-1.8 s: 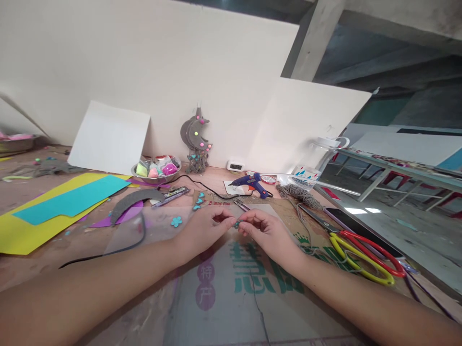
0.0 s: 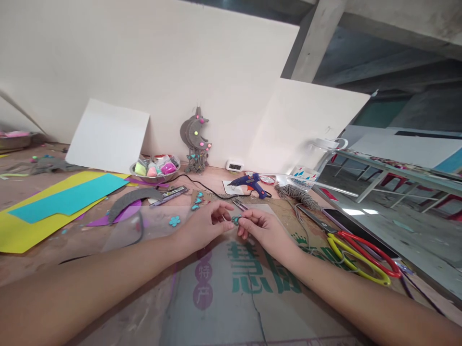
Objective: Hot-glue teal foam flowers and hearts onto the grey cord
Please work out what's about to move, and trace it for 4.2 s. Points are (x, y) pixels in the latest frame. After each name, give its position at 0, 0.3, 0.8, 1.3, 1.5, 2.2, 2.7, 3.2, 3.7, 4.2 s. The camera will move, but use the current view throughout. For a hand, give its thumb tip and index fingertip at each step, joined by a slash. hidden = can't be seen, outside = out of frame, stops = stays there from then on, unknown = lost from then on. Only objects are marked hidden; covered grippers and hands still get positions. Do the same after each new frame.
left hand: (232, 224)/(234, 213) (231, 218)/(239, 217) (229, 213)/(236, 209) (230, 221)/(229, 227) (231, 218)/(229, 225) (231, 216)/(232, 224) (231, 217)/(231, 225) (232, 220)/(231, 226) (232, 221)/(227, 226) (230, 217)/(227, 220)
right hand: (238, 219)/(242, 225) (239, 220)/(241, 226) (239, 218)/(242, 224) (239, 220)/(235, 214) (243, 215)/(236, 216) (237, 221)/(240, 226) (236, 224)/(238, 225) (237, 222)/(241, 228) (261, 196)/(266, 197) (247, 190)/(251, 184)

